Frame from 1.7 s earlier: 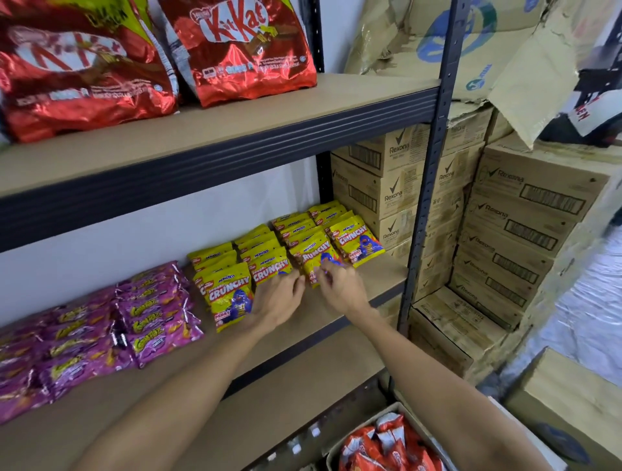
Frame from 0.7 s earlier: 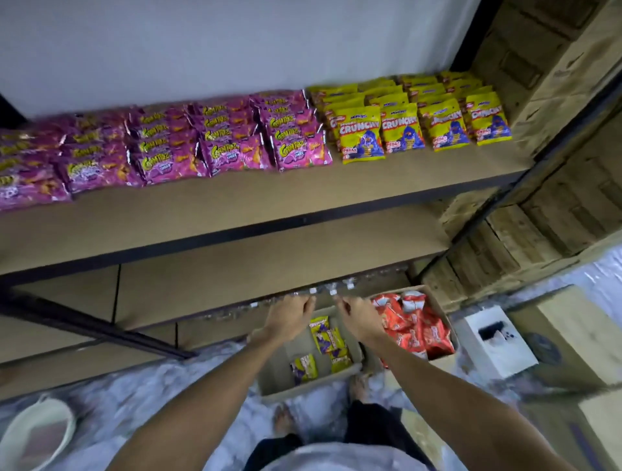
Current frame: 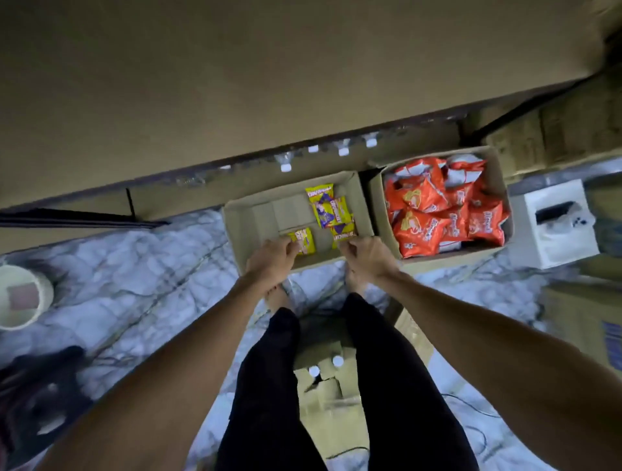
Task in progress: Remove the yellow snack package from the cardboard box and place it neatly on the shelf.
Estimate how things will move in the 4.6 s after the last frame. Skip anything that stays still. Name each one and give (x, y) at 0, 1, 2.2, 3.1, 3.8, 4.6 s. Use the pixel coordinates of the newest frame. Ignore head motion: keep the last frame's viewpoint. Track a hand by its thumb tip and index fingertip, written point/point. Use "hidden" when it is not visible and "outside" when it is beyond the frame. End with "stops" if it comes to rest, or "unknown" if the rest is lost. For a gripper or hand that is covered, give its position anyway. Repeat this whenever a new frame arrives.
yellow Crunchy snack package: (301, 241) (302, 242) (297, 220) (293, 273) (238, 186) hidden
yellow Crunchy snack package: (332, 213) (330, 212) (326, 221) (383, 277) (460, 187) hidden
left hand: (298, 239)/(289, 256) (303, 241)/(296, 226) (291, 214)/(287, 218) (272, 265)/(277, 269) (160, 169)/(175, 183) unknown
right hand: (342, 241)/(351, 257) (324, 226)/(335, 224) (328, 226)/(331, 226) (405, 258)/(387, 270) (571, 133)/(490, 173) unknown

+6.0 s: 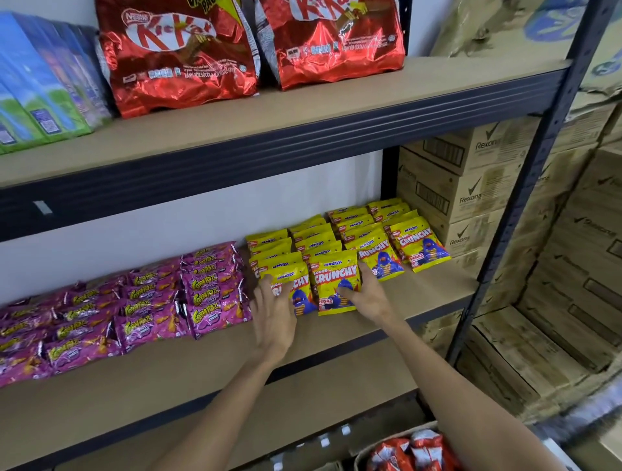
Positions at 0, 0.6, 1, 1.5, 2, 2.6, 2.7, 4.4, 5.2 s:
left hand: (285, 308)/(286, 282) (299, 306)/(290, 291) (299, 305)/(291, 288) (279, 336)/(283, 338) (221, 458)/outside outside outside outside outside
right hand: (337, 289)/(347, 265) (338, 287)/(339, 268) (334, 293)/(334, 279) (311, 335)/(312, 330) (251, 445)/outside outside outside unknown

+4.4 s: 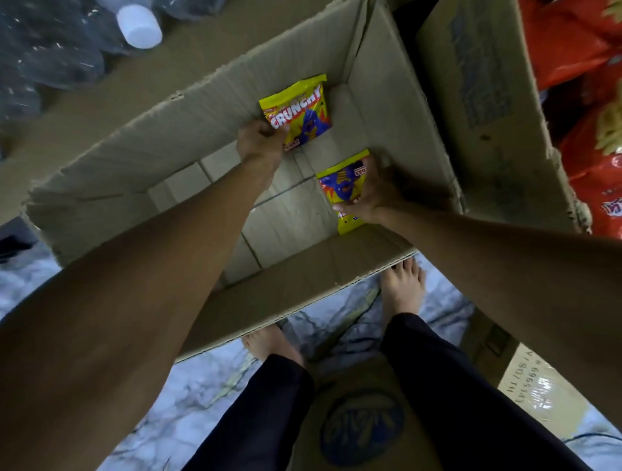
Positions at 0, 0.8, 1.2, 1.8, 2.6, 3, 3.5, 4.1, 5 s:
yellow Crunchy snack package: (296, 114) (269, 174) (187, 252) hidden hidden hidden hidden hidden hidden
left hand: (287, 122)/(280, 134) (261, 189)/(254, 185) (204, 244)/(186, 246) unknown

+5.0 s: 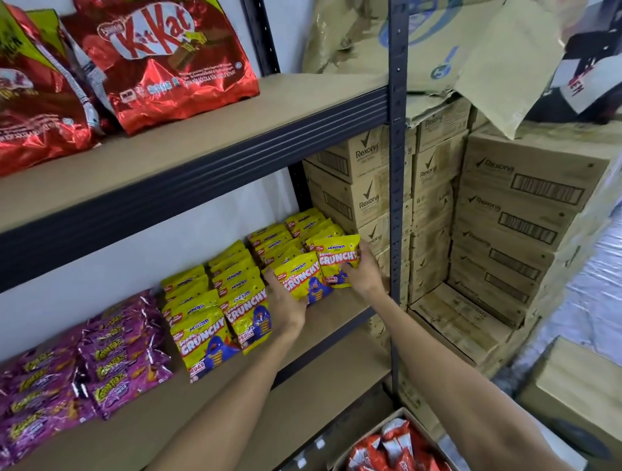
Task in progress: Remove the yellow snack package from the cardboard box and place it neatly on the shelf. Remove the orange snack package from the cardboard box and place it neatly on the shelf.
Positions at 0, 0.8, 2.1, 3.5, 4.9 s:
left hand: (309, 295)/(275, 270) (312, 298)/(300, 283) (240, 343)/(241, 343) outside outside
right hand: (342, 262)/(354, 240) (348, 258)/(354, 238) (270, 341)/(265, 324) outside outside

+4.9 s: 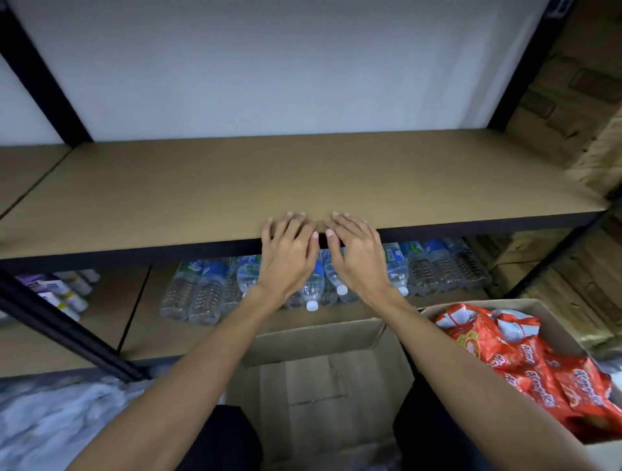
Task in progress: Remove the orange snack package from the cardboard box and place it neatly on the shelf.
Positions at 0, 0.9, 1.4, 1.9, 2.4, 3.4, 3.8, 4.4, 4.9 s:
orange snack package: (478, 338) (478, 338) (478, 338) (487, 344) (487, 317) (276, 197) (209, 203) (206, 207) (172, 186)
orange snack package: (530, 388) (530, 388) (530, 388) (501, 393) (536, 365) (333, 210) (259, 199) (240, 202) (211, 181)
left hand: (311, 235)/(308, 227) (466, 286)/(454, 287) (506, 342)/(489, 324) (498, 352)/(509, 329) (497, 314)/(493, 310) (251, 183)/(247, 168) (200, 191)/(176, 179) (205, 206)/(204, 193) (171, 187)/(169, 176)
right hand: (332, 232)/(330, 221) (482, 302)/(475, 296) (551, 350)/(541, 346) (504, 391)/(531, 399) (543, 366)/(559, 353) (341, 193)/(353, 170) (260, 180)/(277, 163) (248, 202)/(249, 190) (207, 187)/(208, 175)

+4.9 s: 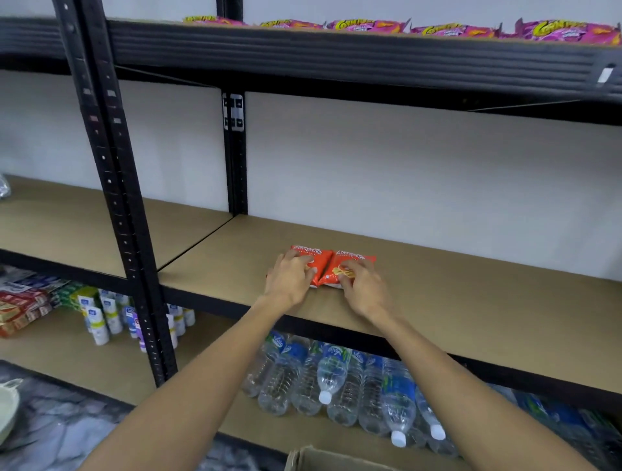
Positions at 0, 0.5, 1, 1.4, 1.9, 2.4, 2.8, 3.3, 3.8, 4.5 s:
orange snack package: (310, 264) (272, 230) (255, 218) (251, 218) (250, 216) (244, 214) (246, 218) (246, 218) hidden hidden
orange snack package: (346, 269) (299, 230) (281, 219) (278, 219) (279, 218) (279, 218) (282, 220) (282, 220) hidden hidden
left hand: (312, 266)/(311, 256) (269, 233)/(268, 227) (252, 219)/(252, 213) (247, 218)/(250, 212) (247, 219)/(250, 211) (256, 218)/(257, 214) (319, 229)/(312, 236) (532, 317)/(502, 325) outside outside
right hand: (341, 274)/(342, 263) (290, 235)/(291, 229) (270, 224)/(272, 215) (273, 230)/(275, 217) (275, 230)/(274, 217) (281, 235)/(285, 212) (358, 240)/(356, 250) (574, 326)/(571, 357) outside outside

